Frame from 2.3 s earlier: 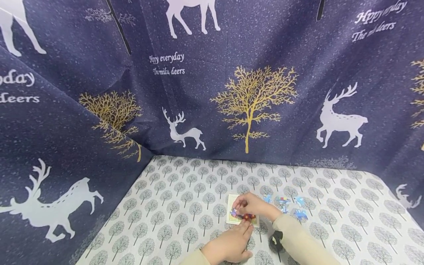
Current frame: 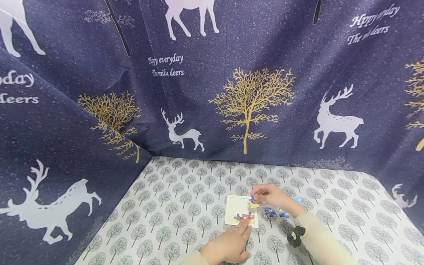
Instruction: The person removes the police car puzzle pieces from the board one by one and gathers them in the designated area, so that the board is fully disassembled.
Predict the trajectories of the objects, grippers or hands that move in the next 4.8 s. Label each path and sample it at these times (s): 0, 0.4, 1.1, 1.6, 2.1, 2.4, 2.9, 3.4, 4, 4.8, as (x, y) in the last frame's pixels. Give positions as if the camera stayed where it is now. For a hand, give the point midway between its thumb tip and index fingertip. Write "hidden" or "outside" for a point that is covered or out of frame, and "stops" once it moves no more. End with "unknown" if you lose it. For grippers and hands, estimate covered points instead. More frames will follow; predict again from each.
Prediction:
purple and yellow corner puzzle piece: (254, 202) (264, 202) (281, 210) (278, 218) (273, 225) stops
right hand: (252, 197) (263, 197) (280, 206) (278, 214) (274, 222) (272, 223) (272, 224) (271, 225) (270, 219) (250, 206)

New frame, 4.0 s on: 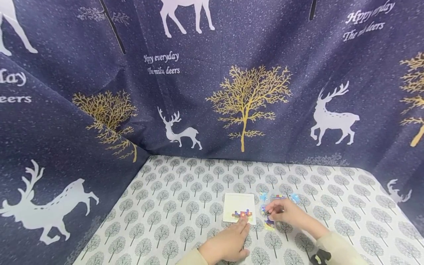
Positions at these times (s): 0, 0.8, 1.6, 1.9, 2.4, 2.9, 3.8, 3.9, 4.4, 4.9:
puzzle edge piece with red patch: (238, 215) (238, 215) (238, 215) (238, 215) (239, 216) (238, 215) (238, 213) (238, 212) (242, 206) (253, 205)
right hand: (268, 216) (248, 204) (236, 210) (236, 212) (236, 215) (236, 214) (237, 210) (238, 209) (242, 203) (252, 201)

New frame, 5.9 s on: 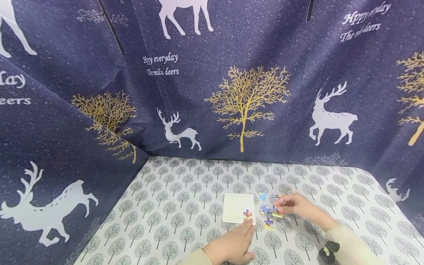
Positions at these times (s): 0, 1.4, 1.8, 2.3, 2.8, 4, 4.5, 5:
puzzle edge piece with red patch: (277, 212) (285, 225) stops
right hand: (276, 209) (284, 224) (283, 225) (283, 224) (279, 217) (254, 206) (247, 211) (247, 216)

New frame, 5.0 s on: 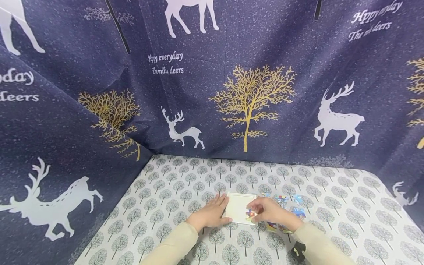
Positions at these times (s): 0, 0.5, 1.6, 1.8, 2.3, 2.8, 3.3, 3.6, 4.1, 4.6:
purple, red and yellow corner puzzle piece: (250, 215) (251, 215) (251, 214) (251, 214) (251, 214) (257, 210) (270, 210) (281, 211) (296, 221) (305, 226)
right hand: (249, 216) (250, 219) (251, 218) (250, 218) (249, 214) (257, 207) (271, 206) (281, 209) (297, 217) (305, 223)

